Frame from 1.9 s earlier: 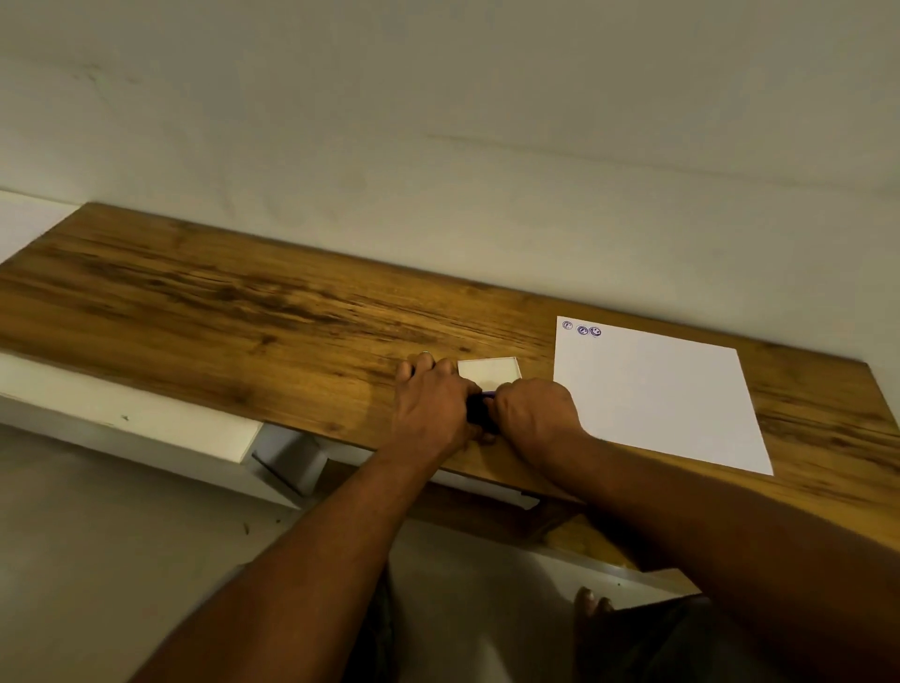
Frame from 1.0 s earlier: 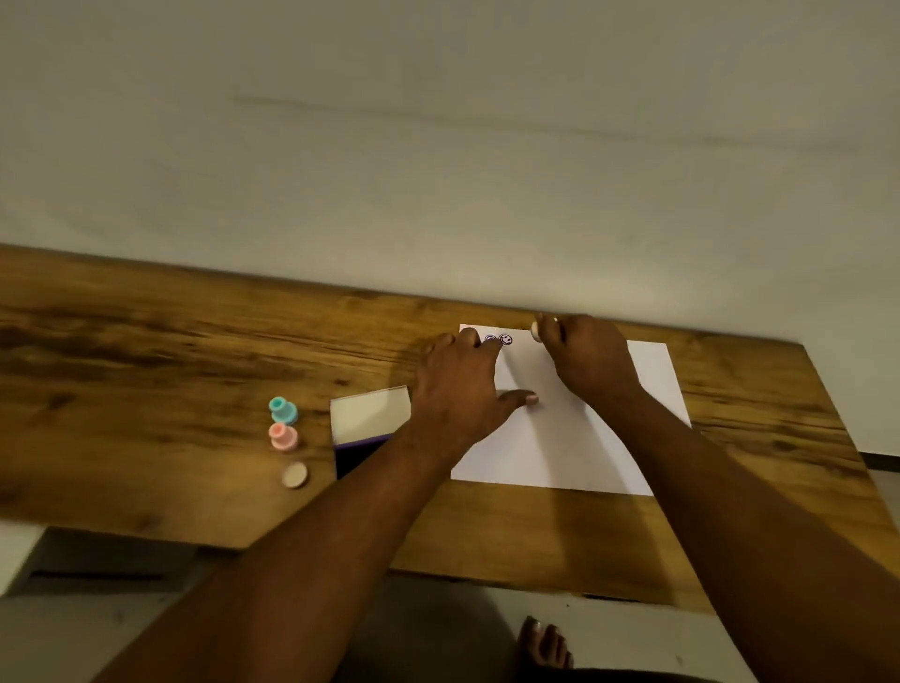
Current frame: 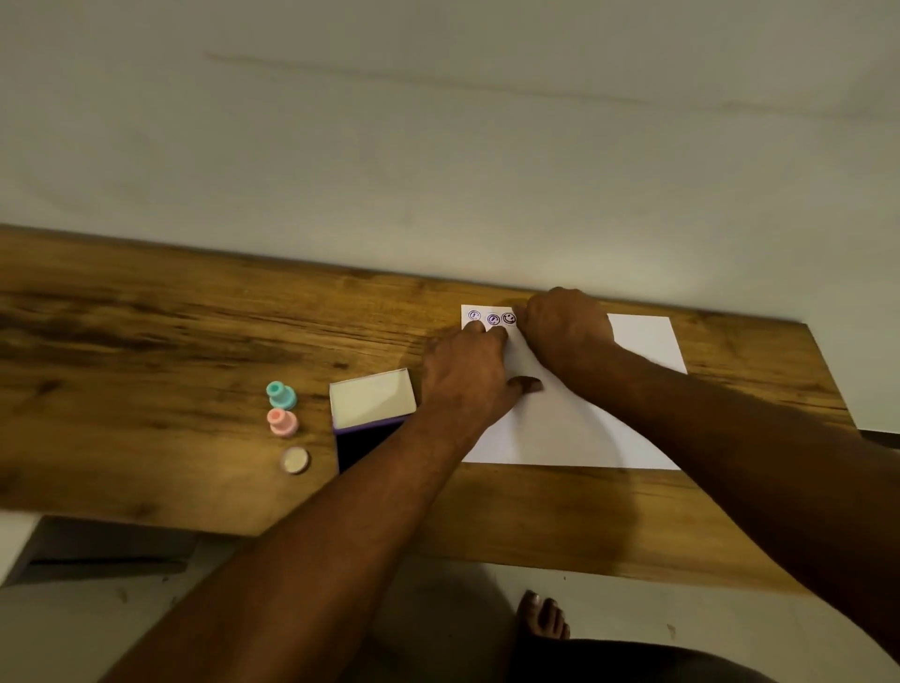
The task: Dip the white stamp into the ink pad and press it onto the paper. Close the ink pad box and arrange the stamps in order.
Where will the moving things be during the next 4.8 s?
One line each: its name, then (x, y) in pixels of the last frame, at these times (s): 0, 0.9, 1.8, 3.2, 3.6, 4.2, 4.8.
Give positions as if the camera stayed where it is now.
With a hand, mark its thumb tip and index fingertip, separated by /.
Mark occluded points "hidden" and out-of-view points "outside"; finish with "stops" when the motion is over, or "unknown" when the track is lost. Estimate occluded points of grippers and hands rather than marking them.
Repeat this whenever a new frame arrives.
white stamp: hidden (593, 317) (286, 459) (282, 450) stops
purple ink pad box with white lid: (371, 420) (371, 420) hidden (379, 426) (381, 426) (369, 466) (370, 465)
left hand: (541, 376)/(495, 333) (545, 379)/(498, 326) (306, 480)/(275, 466) (293, 455)/(249, 443) (358, 490)/(313, 498) (364, 490)/(308, 508) (363, 484)/(320, 487)
right hand: (537, 316)/(534, 322) (604, 317)/(584, 340) (280, 458)/(279, 421) (369, 394)/(373, 364) (378, 363)/(383, 359) (378, 454)/(360, 420) (369, 502)/(356, 450)

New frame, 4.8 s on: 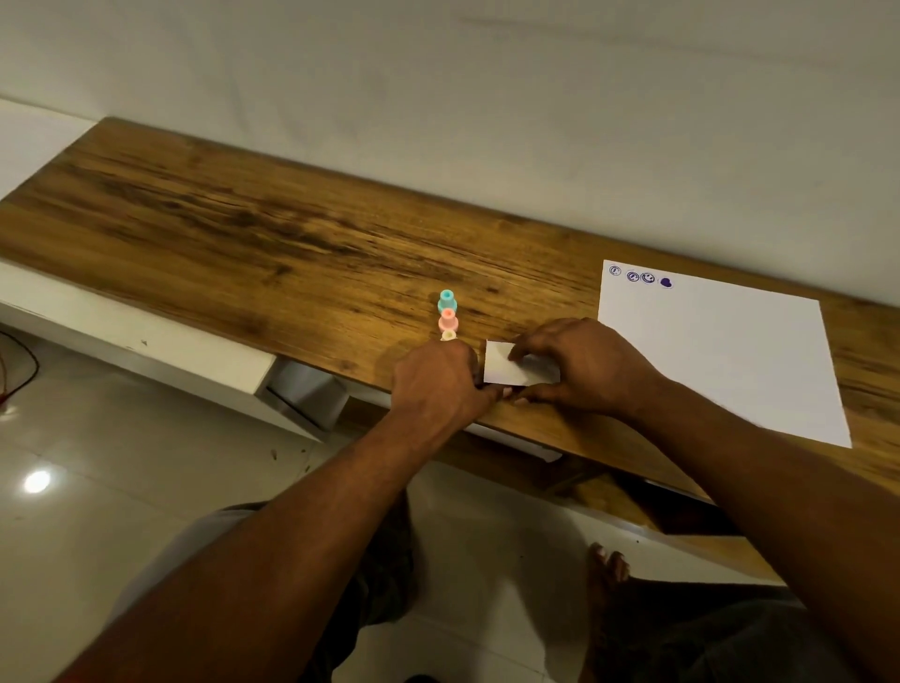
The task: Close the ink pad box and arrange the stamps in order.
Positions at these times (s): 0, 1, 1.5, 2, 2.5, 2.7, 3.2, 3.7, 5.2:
purple ink pad box with white lid: (519, 365) (520, 357) (513, 354) (513, 353) (521, 352) (521, 352) (522, 354) (533, 270) (513, 231)
teal stamp: (447, 300) (447, 300) (447, 300) (447, 300) (447, 300) (447, 300) (447, 300) (447, 300) (427, 297)
left hand: (507, 382)/(470, 378) (521, 393)/(485, 380) (490, 402)/(471, 388) (485, 419)/(455, 404) (491, 418)/(461, 404) (497, 415)/(467, 402) (509, 411)/(480, 402) (549, 356)/(518, 350) (404, 303)/(397, 281)
right hand: (516, 391)/(507, 352) (523, 365)/(525, 295) (484, 370)/(535, 305) (488, 382)/(529, 306) (503, 382)/(536, 307) (505, 381)/(535, 310) (505, 379)/(530, 317) (526, 305)/(542, 237) (439, 299)/(414, 288)

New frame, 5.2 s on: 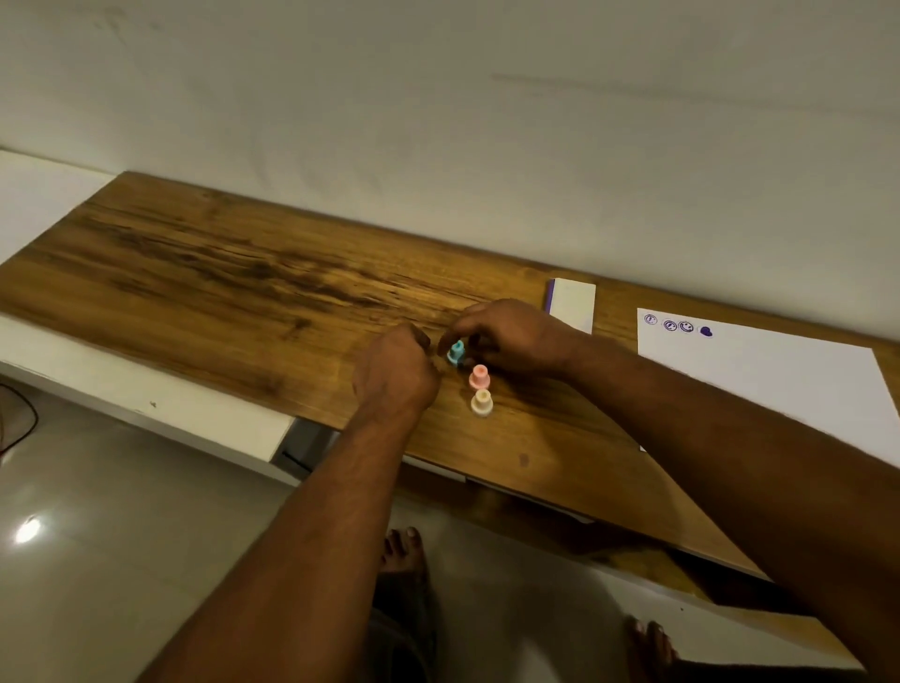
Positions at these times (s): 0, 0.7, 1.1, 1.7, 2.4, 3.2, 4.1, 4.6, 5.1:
white stamp: (482, 403) (482, 403) (482, 403) (503, 404) (512, 365) (521, 320) stops
teal stamp: (456, 352) (533, 274) stops
pink stamp: (480, 377) (480, 377) (480, 377) (527, 297) stops
left hand: (430, 359)/(422, 335) (479, 380)/(487, 350) (477, 376)/(486, 355) (506, 430)/(501, 394) (504, 362)/(504, 342) (490, 347)/(488, 323) (535, 360)/(516, 319) (536, 359)/(515, 318) (544, 360)/(522, 326)
right hand: (468, 354)/(441, 343) (532, 280)/(537, 247) (512, 379)/(496, 353) (519, 301)/(537, 284) (521, 380)/(512, 341) (518, 322)/(526, 291) (558, 347)/(586, 278) stops

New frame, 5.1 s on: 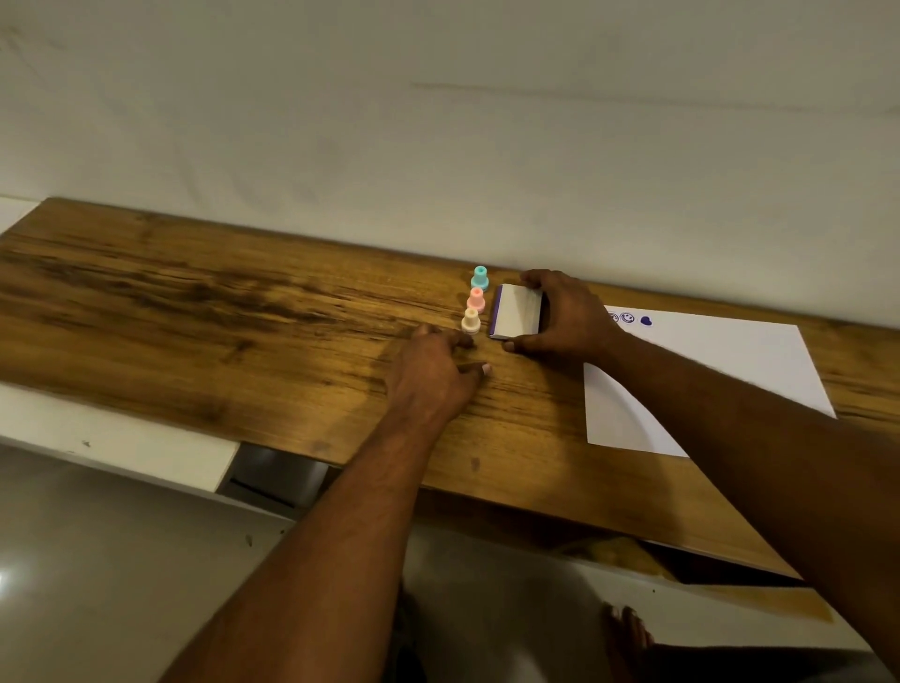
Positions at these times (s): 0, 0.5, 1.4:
white sheet of paper: (703, 382) (703, 382) (682, 385)
left hand: (490, 363)/(468, 330) (620, 432)/(602, 367) (643, 472)/(619, 404)
right hand: (502, 346)/(525, 277) (690, 382)/(719, 324) (731, 447)/(761, 389)

